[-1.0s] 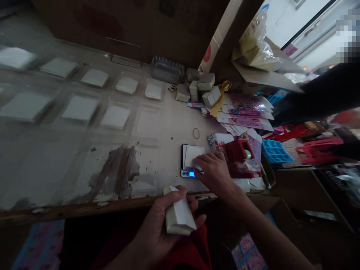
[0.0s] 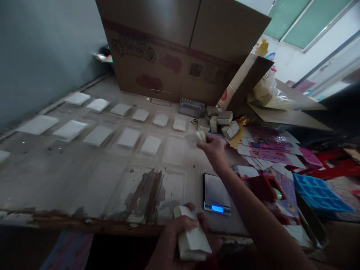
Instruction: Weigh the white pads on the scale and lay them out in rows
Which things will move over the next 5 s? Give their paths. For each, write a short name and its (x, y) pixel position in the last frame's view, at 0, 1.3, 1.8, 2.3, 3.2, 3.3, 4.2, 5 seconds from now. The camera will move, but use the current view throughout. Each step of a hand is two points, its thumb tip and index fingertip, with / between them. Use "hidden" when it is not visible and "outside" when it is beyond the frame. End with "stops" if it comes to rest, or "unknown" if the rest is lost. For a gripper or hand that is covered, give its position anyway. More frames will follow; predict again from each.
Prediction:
thick stack of white pads: (192, 235) (217, 265) (218, 269) (212, 261) outside outside (212, 258) (216, 250)
small stack of white pads: (196, 139) (177, 148) stops
small stack of white pads: hidden hidden (231, 205) (220, 188) stops
left hand: (196, 218)/(192, 206) (212, 226)/(219, 229) (218, 229)/(218, 231) (219, 233)/(215, 233) (222, 240)/(219, 242) (221, 239)/(218, 242) (215, 225)/(214, 225) (216, 220)/(221, 220)
right hand: (200, 142)/(199, 144) (233, 265)/(225, 249) (240, 202)/(238, 204) (221, 201)/(222, 193) (243, 200)/(240, 198) (239, 200)/(236, 197) (222, 194)/(224, 200) (231, 253)/(233, 259)

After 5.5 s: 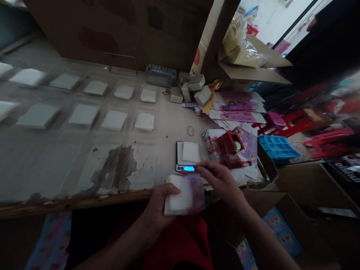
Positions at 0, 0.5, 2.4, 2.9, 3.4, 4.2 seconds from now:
thick stack of white pads: (178, 197) (177, 195) (172, 197) (181, 206) (177, 205) (158, 206)
small stack of white pads: (190, 151) (190, 151) (190, 151) (190, 151) (189, 151) (188, 141)
right hand: (199, 169)/(195, 171) (183, 160)/(182, 163) (185, 185)/(180, 178) (188, 221)/(187, 216) (194, 164)/(192, 160) (190, 143)/(190, 141)

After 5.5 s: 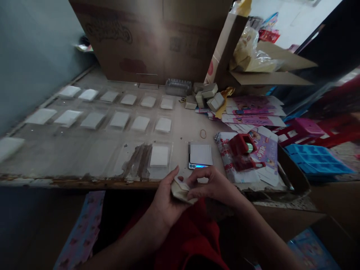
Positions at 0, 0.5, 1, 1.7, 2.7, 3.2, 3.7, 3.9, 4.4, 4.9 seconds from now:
thick stack of white pads: (182, 191) (182, 191) (185, 192) (188, 192) (189, 198) (187, 195) (184, 193) (186, 195) (190, 194) (189, 200)
right hand: (187, 198)/(187, 189) (187, 195)/(187, 188) (192, 184)/(191, 182) (211, 150)/(210, 151) (216, 174)/(216, 170) (203, 169)/(203, 166) (186, 200)/(188, 189) (190, 199)/(192, 189) (200, 186)/(200, 183) (205, 170)/(204, 173)

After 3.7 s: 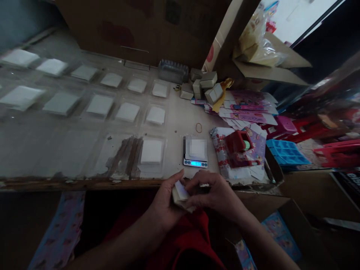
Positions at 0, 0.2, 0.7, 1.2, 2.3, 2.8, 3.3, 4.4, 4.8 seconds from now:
thick stack of white pads: (182, 196) (184, 197) (188, 196) (185, 200) (185, 206) (184, 205) (182, 197) (185, 187) (183, 192)
left hand: (184, 172)/(188, 175) (185, 172)/(191, 177) (187, 171)/(192, 178) (184, 172)/(189, 176) (190, 182)/(188, 185) (191, 183)/(187, 186) (187, 174)/(189, 177) (185, 167)/(193, 165) (188, 176)/(190, 172)
right hand: (185, 204)/(187, 191) (190, 204)/(190, 191) (200, 188)/(198, 184) (205, 170)/(203, 172) (210, 150)/(210, 145) (205, 151)/(203, 150) (198, 150)/(201, 154) (195, 186)/(196, 190) (190, 202)/(192, 201)

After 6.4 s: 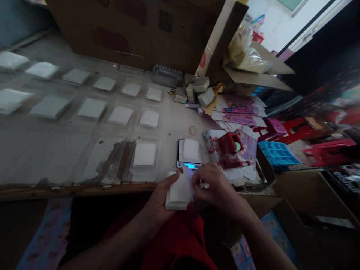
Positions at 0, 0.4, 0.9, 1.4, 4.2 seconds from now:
thick stack of white pads: (178, 192) (176, 195) (174, 197) (167, 198) (181, 194)
small stack of white pads: (191, 149) (191, 149) (191, 149) (190, 149) (108, 155)
left hand: (180, 174)/(186, 172) (176, 178)/(180, 175) (182, 191)/(183, 175) (174, 188)/(176, 173) (183, 169)/(186, 173)
right hand: (196, 183)/(195, 185) (187, 196)/(189, 192) (194, 191)/(190, 188) (193, 160)/(191, 155) (196, 165)/(195, 170)

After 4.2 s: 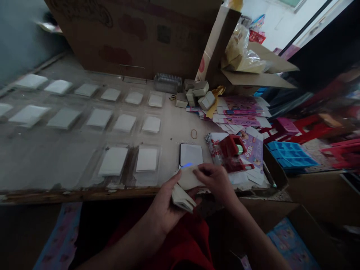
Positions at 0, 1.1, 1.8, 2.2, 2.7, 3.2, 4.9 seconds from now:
thick stack of white pads: (182, 198) (180, 207) (178, 204) (175, 197) (180, 193) (178, 208) hidden
small stack of white pads: (190, 178) (191, 153) stops
left hand: (183, 173)/(187, 177) (185, 183)/(186, 186) (184, 180)/(186, 183) (180, 176)/(182, 176) (182, 175)/(188, 171) (187, 200)/(188, 188) unknown
right hand: (197, 168)/(197, 174) (193, 158)/(194, 152) (193, 156)/(194, 159) (198, 156)/(197, 158) (188, 194)/(187, 197) (203, 168)/(201, 164) (52, 169)/(62, 164)

